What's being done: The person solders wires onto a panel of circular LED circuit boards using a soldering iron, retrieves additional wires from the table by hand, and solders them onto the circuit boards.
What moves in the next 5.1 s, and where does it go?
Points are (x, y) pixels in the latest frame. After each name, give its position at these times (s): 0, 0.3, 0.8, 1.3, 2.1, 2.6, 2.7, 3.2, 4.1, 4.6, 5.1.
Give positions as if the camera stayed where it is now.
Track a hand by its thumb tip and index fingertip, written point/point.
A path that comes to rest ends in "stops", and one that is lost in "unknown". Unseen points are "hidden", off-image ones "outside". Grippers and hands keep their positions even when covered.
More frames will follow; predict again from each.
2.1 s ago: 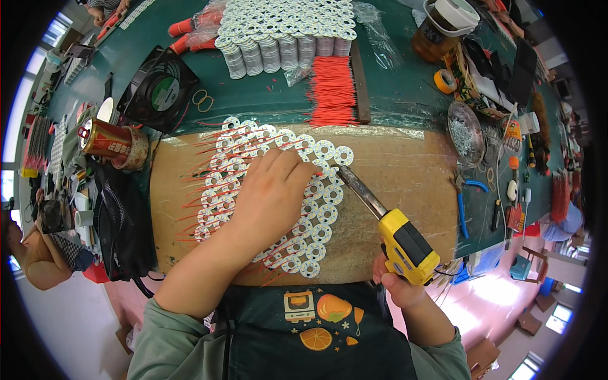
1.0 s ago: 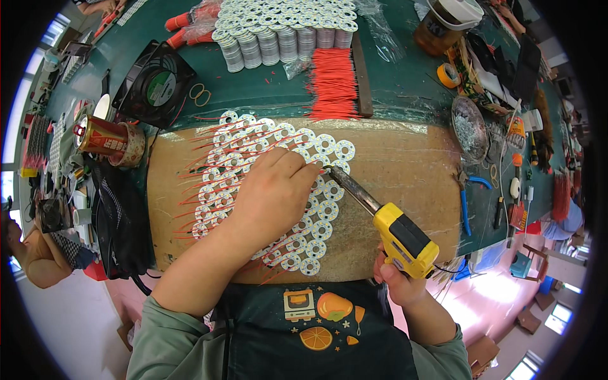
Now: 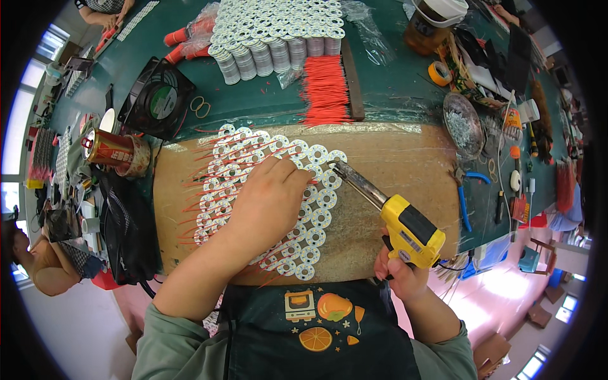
yellow soldering gun: (399, 215) (402, 211) (388, 198) (387, 196) (386, 195) (396, 197) (401, 200) (390, 205) (388, 205) (401, 207) (405, 206)
small bunch of red wires: (314, 181) (301, 166) (315, 156) (315, 155) (315, 155) (313, 154) (312, 153) (319, 163) (319, 163) (317, 163) (330, 160)
left hand: (300, 186)/(303, 180) (289, 171)/(292, 165) (301, 163)/(306, 154) (303, 163)/(307, 156) (303, 162)/(307, 154) (302, 160)/(305, 154) (302, 158)/(305, 151) (307, 169)/(311, 163) (308, 169)/(313, 162) (308, 168)/(310, 161) (321, 165)/(326, 159)
right hand: (389, 264)/(384, 226) (390, 262)/(386, 224) (376, 249)/(378, 216) (377, 246)/(376, 220) (376, 243)/(376, 225) (384, 248)/(380, 212) (386, 251)/(381, 214) (379, 256)/(377, 225) (378, 253)/(376, 232) (387, 258)/(383, 220) (389, 258)/(390, 234)

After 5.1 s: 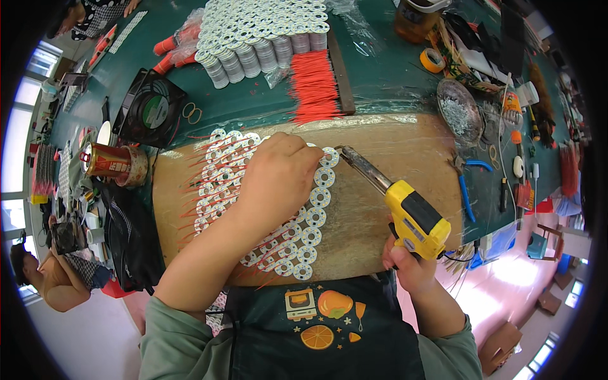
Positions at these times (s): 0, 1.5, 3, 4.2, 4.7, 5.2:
yellow soldering gun: (404, 199) (401, 199) (399, 210) (398, 197) (394, 199) (392, 198)

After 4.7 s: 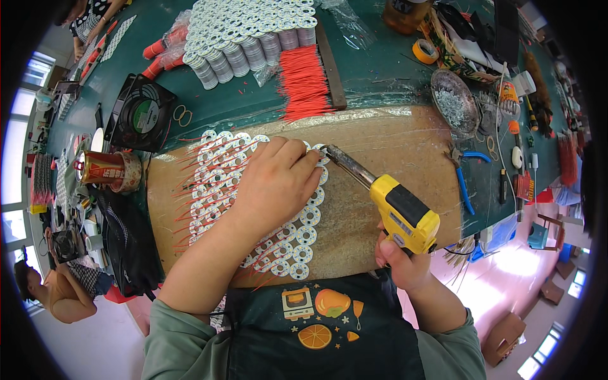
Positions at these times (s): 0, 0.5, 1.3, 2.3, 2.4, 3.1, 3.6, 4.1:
yellow soldering gun: (389, 194) (387, 193) (401, 191) (405, 189) (407, 189) (401, 212) (401, 222) (397, 219)
left hand: (316, 172)/(316, 155) (316, 172)/(316, 155) (298, 90)/(296, 87) (292, 93)/(292, 92) (292, 92)/(292, 88) (295, 193)/(307, 178) stops
right hand: (382, 245)/(383, 223) (380, 244)/(381, 220) (387, 244)/(386, 206) (389, 242)/(388, 203) (389, 243)/(388, 203) (383, 265)/(386, 223) (384, 270)/(384, 256) (382, 272)/(384, 237)

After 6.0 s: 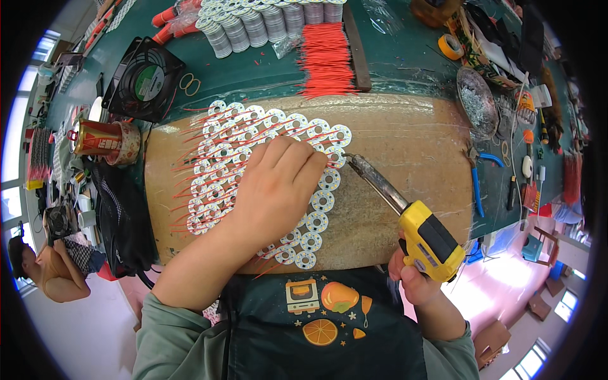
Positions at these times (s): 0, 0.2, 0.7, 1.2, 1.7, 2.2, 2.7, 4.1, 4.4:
yellow soldering gun: (419, 221) (416, 226) (414, 223) (413, 223) (417, 222) (415, 221) (424, 223) (411, 231) (410, 230)
small bunch of red wires: (332, 157) (336, 171) (336, 170) (336, 170) (337, 171) (337, 170) (337, 172) (330, 182) (330, 181)
left hand: (310, 171)/(323, 158) (312, 181)/(328, 167) (311, 181)/(328, 167) (312, 180)/(328, 167) (313, 180)/(327, 167) (313, 181)/(327, 168) (313, 180)/(327, 167) (309, 191)/(320, 179) (309, 192)/(320, 180)
right hand: (398, 270)/(399, 252) (396, 272)/(395, 265) (394, 273)/(398, 240) (392, 271)/(395, 247) (400, 269)/(397, 265) (396, 271)/(398, 236) (411, 282)/(400, 230) (394, 281)/(392, 249) (392, 280)/(392, 252)

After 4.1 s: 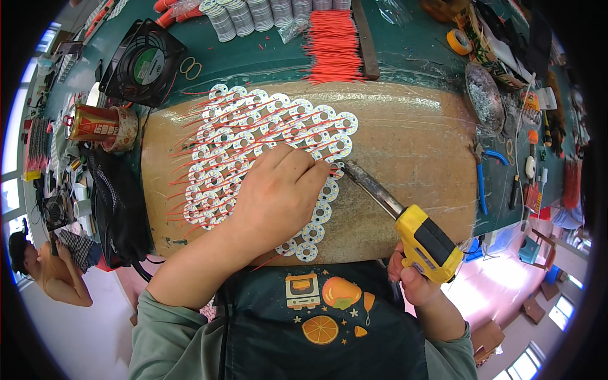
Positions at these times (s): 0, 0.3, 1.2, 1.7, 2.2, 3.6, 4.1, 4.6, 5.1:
yellow soldering gun: (415, 225) (414, 224) (417, 218) (422, 223) (420, 234) (426, 233) (410, 247) stops
small bunch of red wires: (334, 171) (334, 170) (334, 169) (334, 170) (335, 178) (332, 177) (322, 193) stops
left hand: (312, 180)/(324, 168) (312, 181)/(324, 168) (311, 181)/(323, 167) (312, 180)/(323, 167) (314, 189)/(328, 179) (314, 190)/(325, 179) (304, 203)/(316, 194) stops
right hand: (396, 277)/(395, 243) (395, 275)/(394, 246) (406, 268)/(398, 231) (413, 276)/(400, 233) (406, 286)/(397, 244) (416, 287)/(401, 239) (393, 287)/(394, 276) (394, 282)/(389, 263) (394, 288)/(392, 265)

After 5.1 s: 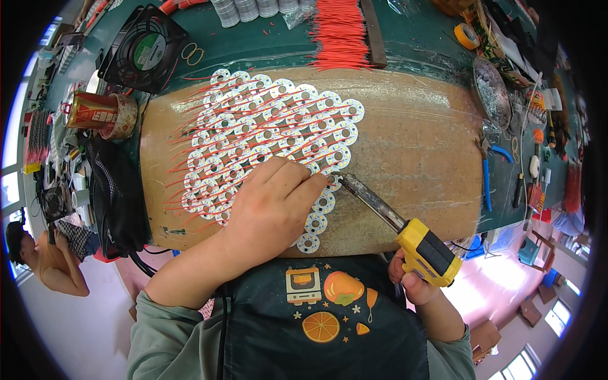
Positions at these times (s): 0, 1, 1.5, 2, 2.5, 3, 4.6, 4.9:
yellow soldering gun: (416, 237) (420, 242) (419, 249) (416, 247) (415, 246) (421, 248) (405, 259) (405, 259)
small bunch of red wires: (331, 182) (329, 179) (332, 192) (334, 190) (334, 191) (336, 190) (319, 199) (319, 199)
left hand: (305, 192)/(322, 181) (308, 189)/(320, 179) (303, 201)/(324, 191) (308, 199)/(326, 188) (310, 198)/(326, 187) (311, 198)/(326, 187) (299, 213)/(312, 201) (300, 214)/(312, 202)
right hand: (397, 283)/(394, 259) (401, 279)/(399, 270) (400, 285)/(401, 278) (398, 283)/(398, 275) (397, 281)/(396, 270) (400, 284)/(399, 275) (387, 291)/(386, 282) (385, 291)/(385, 284)

